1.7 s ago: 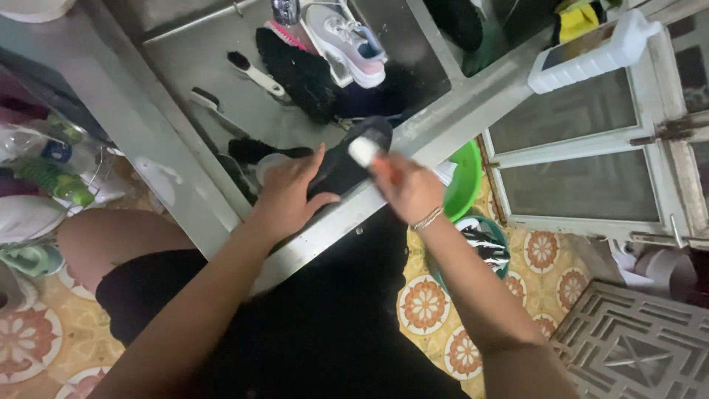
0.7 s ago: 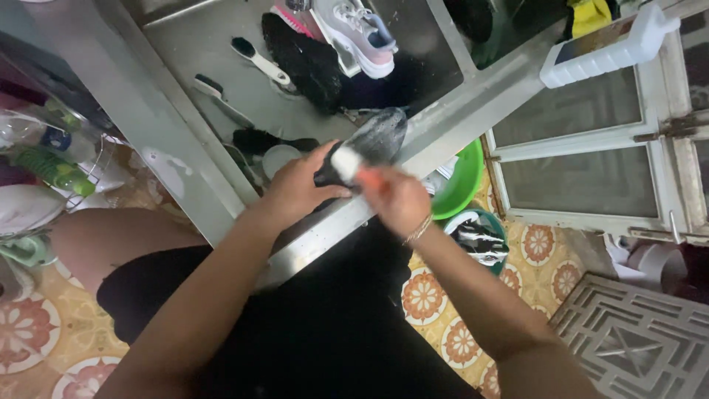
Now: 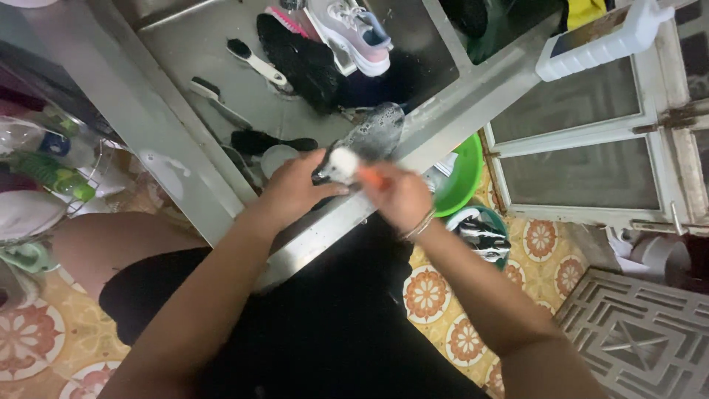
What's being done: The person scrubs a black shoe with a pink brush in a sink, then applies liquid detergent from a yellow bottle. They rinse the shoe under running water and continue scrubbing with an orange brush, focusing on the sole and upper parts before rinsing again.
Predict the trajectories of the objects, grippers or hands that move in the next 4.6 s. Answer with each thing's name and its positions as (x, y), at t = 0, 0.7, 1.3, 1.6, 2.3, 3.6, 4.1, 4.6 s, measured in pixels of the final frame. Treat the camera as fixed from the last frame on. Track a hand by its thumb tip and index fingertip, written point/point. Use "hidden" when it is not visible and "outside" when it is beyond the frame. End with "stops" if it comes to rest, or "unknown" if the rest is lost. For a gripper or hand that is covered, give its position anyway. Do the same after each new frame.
orange and white scrub brush: (363, 173) (382, 149) (356, 173) (355, 178) (371, 165) (371, 166) (394, 137) (376, 160)
right hand: (374, 166)/(383, 158) (377, 153)/(386, 148) (359, 176)/(366, 168) (361, 179)/(368, 170) (375, 169)/(383, 164) (371, 169)/(379, 160) (385, 150)/(395, 145) (380, 166)/(387, 159)

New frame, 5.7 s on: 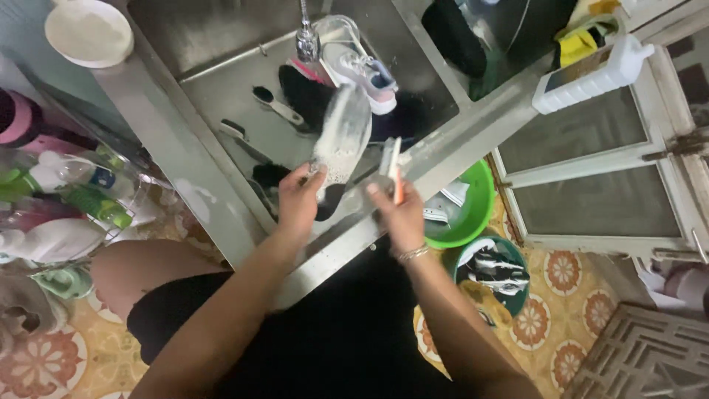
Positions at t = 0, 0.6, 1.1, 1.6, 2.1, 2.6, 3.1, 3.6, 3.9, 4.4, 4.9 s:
black shoe insole: (340, 147) (361, 180) (358, 190) (365, 188) (360, 190) (365, 188) (371, 180) (370, 184) (370, 184) (374, 181) (374, 180)
orange and white scrub brush: (394, 174) (415, 166) (416, 168) (422, 163) (398, 185) (416, 171) (380, 191) (405, 174) (408, 172) (426, 167) (381, 197)
left hand: (327, 171)/(330, 170) (306, 167)/(290, 148) (334, 218)/(328, 177) (338, 218)/(331, 181) (338, 220)/(328, 184) (336, 223)/(353, 194) stops
right hand: (375, 187)/(384, 188) (416, 192)/(418, 173) (412, 179)/(426, 156) (408, 173)/(420, 170) (396, 189)/(404, 184) (402, 180)/(411, 173) (391, 186)/(401, 182) (406, 178)/(415, 175) (409, 173)/(419, 169) (407, 179)/(417, 175) (390, 193)/(399, 184)

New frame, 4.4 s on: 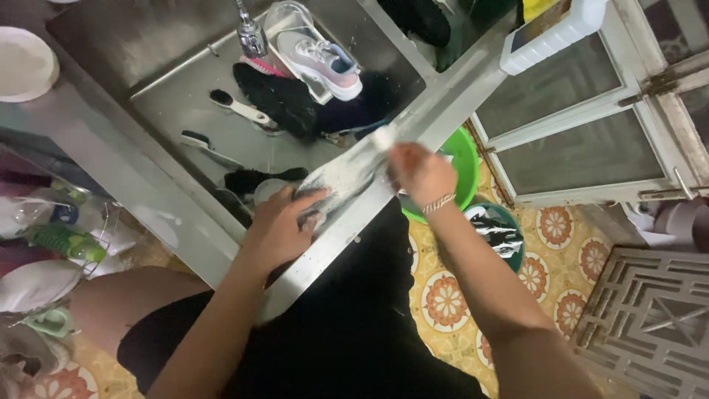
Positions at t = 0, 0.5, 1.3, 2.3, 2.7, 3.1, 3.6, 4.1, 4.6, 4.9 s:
orange and white scrub brush: (395, 151) (354, 188) (389, 147) (366, 167) (341, 193) (367, 163) (325, 202) (375, 156) (372, 168) (364, 175)
left hand: (315, 220)/(327, 192) (313, 222)/(325, 195) (311, 221)/(324, 192) (310, 220)/(319, 189) (315, 217)/(300, 173) stops
right hand: (378, 166)/(387, 160) (363, 183)/(370, 172) (374, 164)/(382, 162) (372, 166)/(379, 161) (347, 188)/(355, 180) (350, 183)/(361, 178) (335, 197)/(343, 190) (363, 168)/(372, 165) (364, 175)/(372, 168) (356, 183)/(365, 174)

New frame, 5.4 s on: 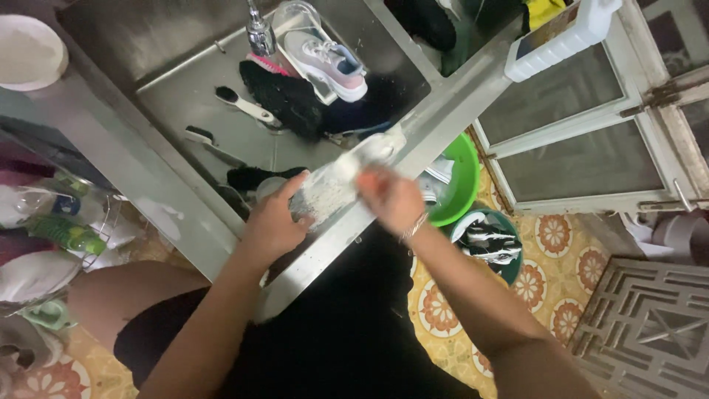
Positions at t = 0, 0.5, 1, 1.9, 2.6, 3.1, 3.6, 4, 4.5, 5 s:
black shoe insole: (342, 180) (344, 177) (345, 173) (342, 177) (345, 176) (347, 176) (307, 153) (297, 148) (330, 101) (333, 89)
orange and white scrub brush: (362, 176) (382, 161) (325, 205) (348, 189) (383, 164) (352, 188) (436, 119) (315, 107) (357, 65) (364, 59)
left hand: (312, 218)/(306, 169) (313, 218)/(306, 170) (313, 219)/(307, 170) (311, 220)/(304, 171) (312, 221)/(307, 172) (314, 220)/(309, 170) (289, 202)/(273, 171) (266, 143)/(265, 115) outside (245, 21)/(239, 5)
right hand: (372, 173)/(379, 167) (366, 181)/(374, 171) (336, 200)/(344, 193) (361, 182)/(368, 174) (373, 174)/(380, 168) (363, 182)/(369, 177) (428, 121)/(438, 119) (313, 137)/(317, 108) (341, 88)/(352, 82) (348, 79)/(359, 76)

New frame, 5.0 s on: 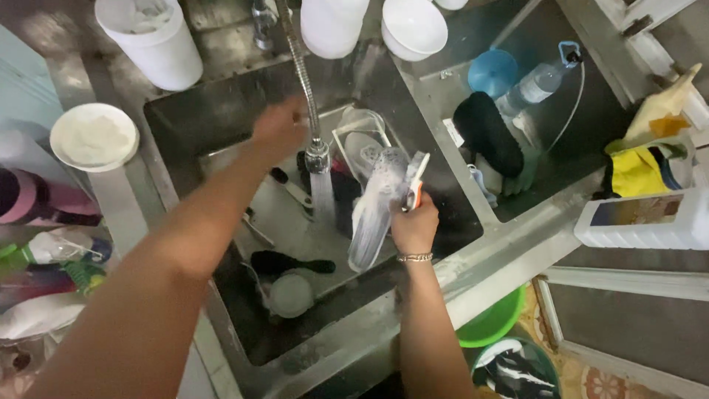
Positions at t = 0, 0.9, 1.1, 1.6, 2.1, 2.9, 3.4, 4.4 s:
black shoe insole: (376, 208) (341, 226) (341, 225) (347, 206) (342, 220) (351, 211) (339, 323) (342, 323)
orange and white scrub brush: (415, 185) (378, 188) (377, 188) (391, 183) (388, 184) (413, 192) (399, 308) (349, 340)
chrome flexible faucet: (317, 155) (336, 149) (339, 147) (342, 143) (338, 145) (326, 142) stops
left hand: (305, 124)/(303, 108) (325, 161)/(328, 163) (326, 157)/(331, 155) (329, 156)/(337, 153) (326, 156)/(334, 158) (346, 221)/(341, 208) (332, 331)/(338, 292) (333, 355)/(335, 327)
right hand: (393, 202)/(406, 200) (359, 220)/(362, 202) (359, 224)/(360, 204) (366, 208)/(376, 199) (364, 209)/(374, 200) (382, 211)/(395, 206) (403, 315)/(411, 298) (362, 337)/(374, 326)

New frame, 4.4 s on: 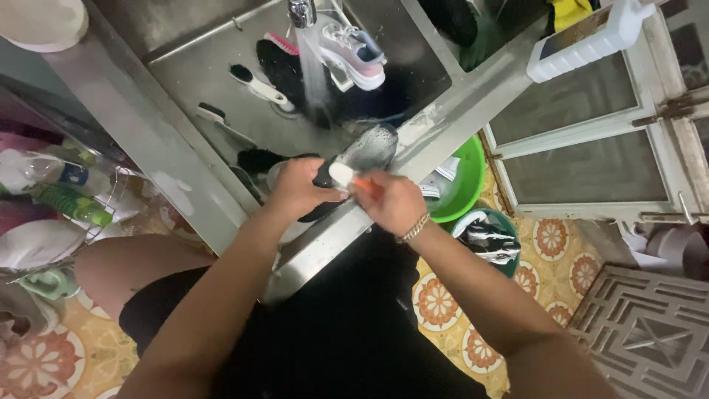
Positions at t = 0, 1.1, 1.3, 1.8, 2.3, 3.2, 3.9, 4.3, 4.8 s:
black shoe insole: (348, 171) (347, 176) (346, 171) (347, 171) (347, 173) (347, 172) (343, 157) (318, 98) (311, 59)
orange and white scrub brush: (357, 183) (388, 148) (360, 177) (354, 185) (395, 151) (391, 154) (421, 116) (411, 120) (410, 119)
left hand: (345, 198)/(342, 177) (345, 209)/(337, 155) (344, 210)/(335, 153) (345, 211)/(336, 155) (346, 210)/(337, 154) (345, 208)/(336, 152) (341, 182)/(336, 157) (321, 111)/(316, 101) (312, 77)/(308, 60)
right hand: (368, 175)/(376, 168) (370, 163)/(379, 163) (361, 178)/(367, 168) (365, 181)/(370, 173) (380, 166)/(384, 165) (378, 169)/(388, 167) (410, 125)/(418, 123) (405, 125)/(417, 118) (404, 122)/(417, 115)

